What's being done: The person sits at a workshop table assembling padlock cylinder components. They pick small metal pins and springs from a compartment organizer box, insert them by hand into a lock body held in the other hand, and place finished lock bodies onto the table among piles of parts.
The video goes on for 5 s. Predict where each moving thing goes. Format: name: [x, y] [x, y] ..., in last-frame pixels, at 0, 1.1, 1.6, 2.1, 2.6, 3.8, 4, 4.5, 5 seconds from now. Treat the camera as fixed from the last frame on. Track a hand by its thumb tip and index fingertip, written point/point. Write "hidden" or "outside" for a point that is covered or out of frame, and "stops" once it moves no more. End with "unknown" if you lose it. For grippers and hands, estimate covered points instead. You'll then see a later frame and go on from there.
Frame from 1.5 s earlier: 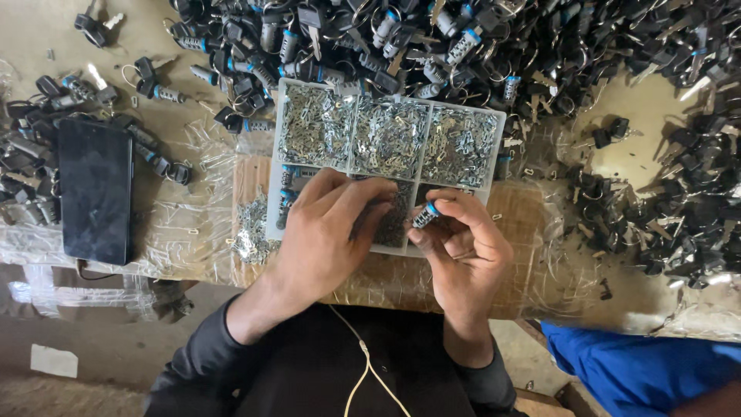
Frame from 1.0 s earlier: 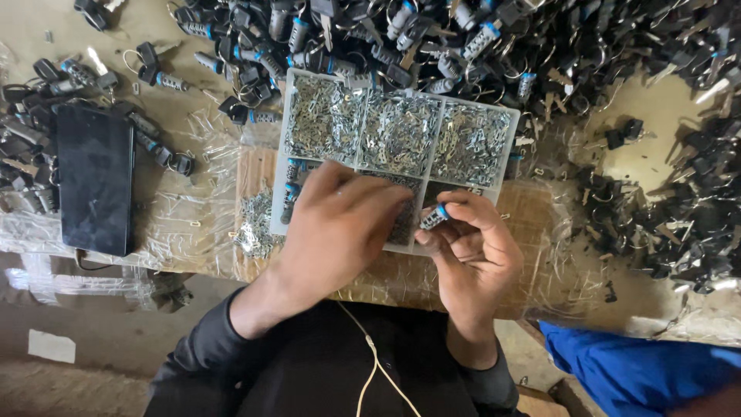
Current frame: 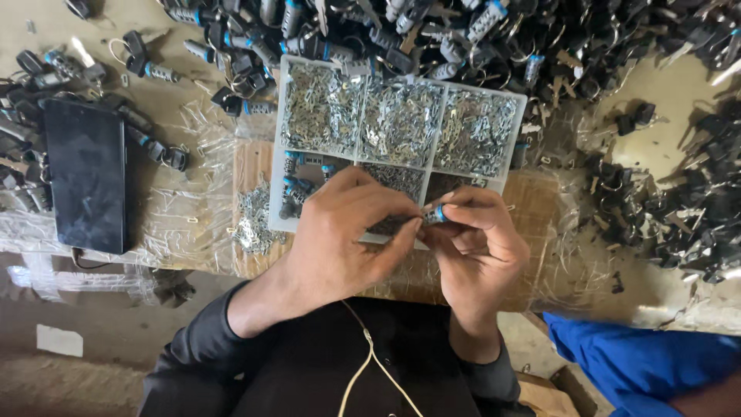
grey lock cylinder with blue cap: [433, 214] [464, 335] [473, 316] [467, 321] [558, 333] [384, 327] [373, 328] [377, 317] [392, 312]
pair of black-headed keys on a ring: hidden hidden hidden [255, 353] [526, 313] [486, 291] stops
left hand: [412, 227]/[414, 212] [664, 214]/outside [679, 254]/outside [314, 320]/[316, 309] [499, 321]/[513, 312] [286, 298]/[290, 258] [297, 290]/[300, 247] [313, 300]/[303, 263] [302, 305]/[309, 281]
right hand: [425, 228]/[448, 211] [448, 346]/[478, 333] [460, 323]/[489, 315] [453, 333]/[485, 321] [534, 343]/[580, 336] [384, 347]/[397, 311] [374, 343]/[382, 315] [375, 337]/[388, 307] [386, 330]/[399, 301]

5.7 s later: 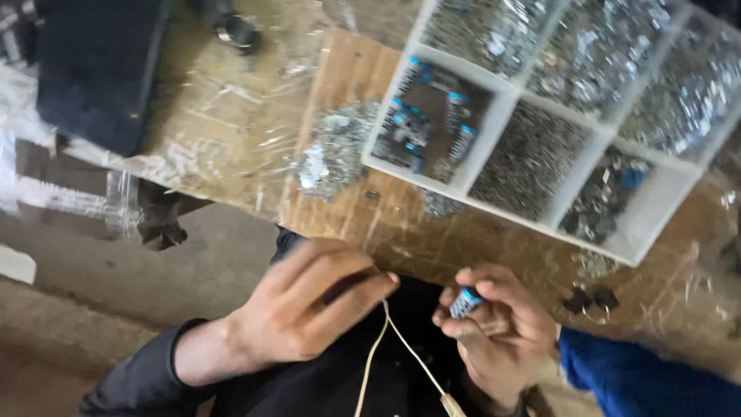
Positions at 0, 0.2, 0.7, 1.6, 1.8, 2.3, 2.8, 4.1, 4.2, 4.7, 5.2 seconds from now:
grey lock cylinder with blue cap: [464, 302] [458, 311] [447, 306] [479, 343] [484, 344] [422, 368] [473, 346] [448, 350] [487, 360] [506, 363] [490, 350]
left hand: [357, 301]/[379, 274] [402, 297]/[409, 287] [443, 312]/[446, 301] [396, 290]/[410, 290] [486, 350]/[500, 348] [418, 369]/[434, 344] [438, 278]/[461, 237] [464, 366]/[470, 312] [499, 342]/[522, 305] [464, 315]/[482, 299] [432, 291]/[443, 280]
right hand: [451, 322]/[483, 287] [446, 332]/[472, 297] [440, 330]/[456, 299] [471, 364]/[494, 324] [474, 359]/[493, 328] [433, 363]/[437, 342] [455, 361]/[485, 328] [440, 381]/[461, 343] [475, 384]/[498, 347] [505, 380]/[522, 353] [478, 364]/[507, 330]

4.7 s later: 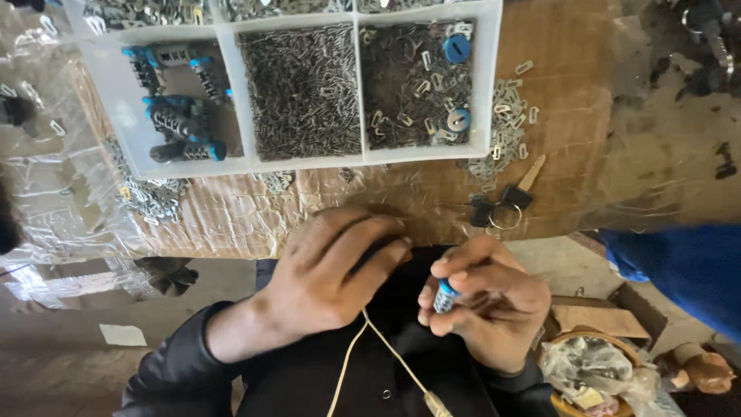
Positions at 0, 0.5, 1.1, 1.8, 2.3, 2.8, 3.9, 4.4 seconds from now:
grey lock cylinder with blue cap: [445, 295] [423, 287] [404, 269] [388, 285] [390, 282] [374, 270] [466, 296] [450, 300]
left hand: [389, 262]/[394, 240] [327, 255]/[322, 242] [378, 299]/[369, 283] [303, 253]/[281, 217] [295, 260]/[283, 253] [338, 303]/[329, 290] [378, 259]/[377, 242] [378, 274]/[394, 252]
right hand: [447, 313]/[459, 279] [416, 307]/[435, 261] [398, 293]/[408, 258] [386, 305]/[391, 262] [386, 304]/[396, 255] [370, 295]/[376, 257] [456, 323]/[479, 286] [438, 325]/[466, 286]

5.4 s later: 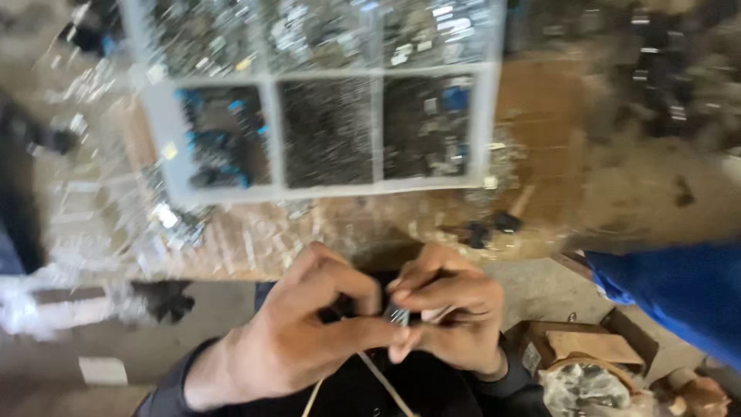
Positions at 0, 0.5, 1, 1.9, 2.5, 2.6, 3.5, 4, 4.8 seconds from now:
grey lock cylinder with blue cap: [397, 314] [524, 270] [485, 264] [403, 250] hidden hidden hidden hidden hidden
pair of black-headed keys on a ring: [492, 228] [492, 228] [458, 262] hidden hidden hidden hidden hidden hidden
grey lock cylinder with blue cap: [270, 138] [270, 138] [270, 138] [270, 138] [270, 138] [300, 174] [427, 129] [403, 150] [404, 159]
left hand: [385, 330]/[402, 326] [455, 240]/[463, 215] [325, 192]/[318, 175] outside [235, 179]/[236, 121] [272, 220]/[267, 165] [347, 153]/[342, 138] [347, 156]/[341, 132] [360, 171]/[353, 144]
right hand: [400, 340]/[404, 298] [533, 282]/[535, 257] [336, 228]/[326, 203] [425, 310]/[429, 223] [394, 192]/[390, 141] [398, 191]/[384, 148] [414, 157]/[432, 91] [389, 180]/[410, 118] [395, 181]/[409, 147]

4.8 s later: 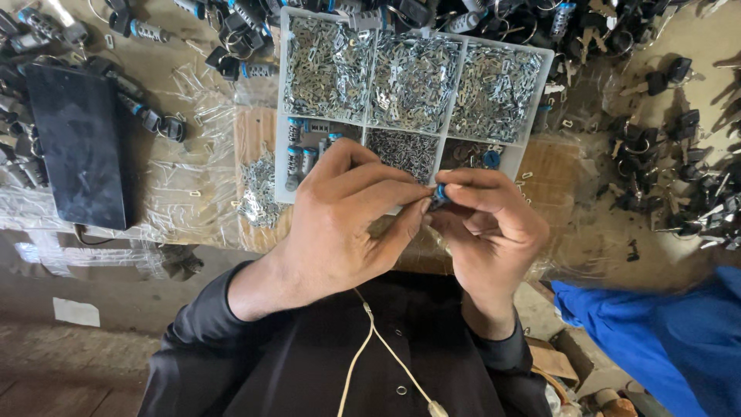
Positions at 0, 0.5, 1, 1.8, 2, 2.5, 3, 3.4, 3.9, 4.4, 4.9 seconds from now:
grey lock cylinder with blue cap: [439, 195] [448, 183] [446, 186] [434, 192] [450, 180] [455, 185] [449, 183] [456, 178] [449, 182] [444, 186] [440, 188]
left hand: [417, 207]/[420, 191] [405, 170]/[398, 161] [422, 192]/[425, 174] [414, 200]/[412, 189] [405, 177]/[416, 157] [436, 182]/[431, 170] [417, 183]/[414, 162] [404, 175]/[426, 148] [418, 187]/[420, 170] [422, 188]/[413, 174] [421, 186]/[409, 173]
right hand: [430, 210]/[450, 192] [439, 201]/[469, 166] [438, 204]/[463, 175] [436, 200]/[444, 191] [440, 196]/[465, 169] [446, 201]/[472, 178] [438, 201]/[464, 175] [446, 197]/[474, 169] [438, 201]/[464, 175] [434, 203]/[454, 181] [433, 205]/[454, 180]

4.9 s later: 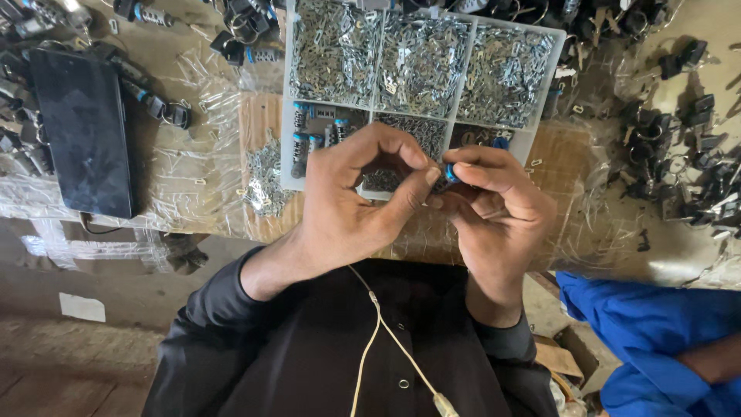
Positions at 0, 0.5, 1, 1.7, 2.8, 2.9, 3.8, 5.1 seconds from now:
grey lock cylinder with blue cap: [447, 175] [447, 171] [459, 171] [458, 175] [457, 179] [456, 179] [468, 176] [463, 176]
left hand: [428, 171]/[416, 158] [425, 177]/[414, 166] [422, 170]/[417, 155] [428, 185]/[423, 157] [435, 176]/[411, 165] [436, 177]/[411, 168] [415, 168]/[430, 151] [403, 181]/[417, 171]
right hand: [439, 193]/[461, 166] [436, 191]/[462, 162] [445, 191]/[476, 165] [444, 193]/[473, 165] [435, 194]/[468, 174] [436, 194]/[467, 173] [450, 194]/[483, 168] [445, 192]/[484, 163]

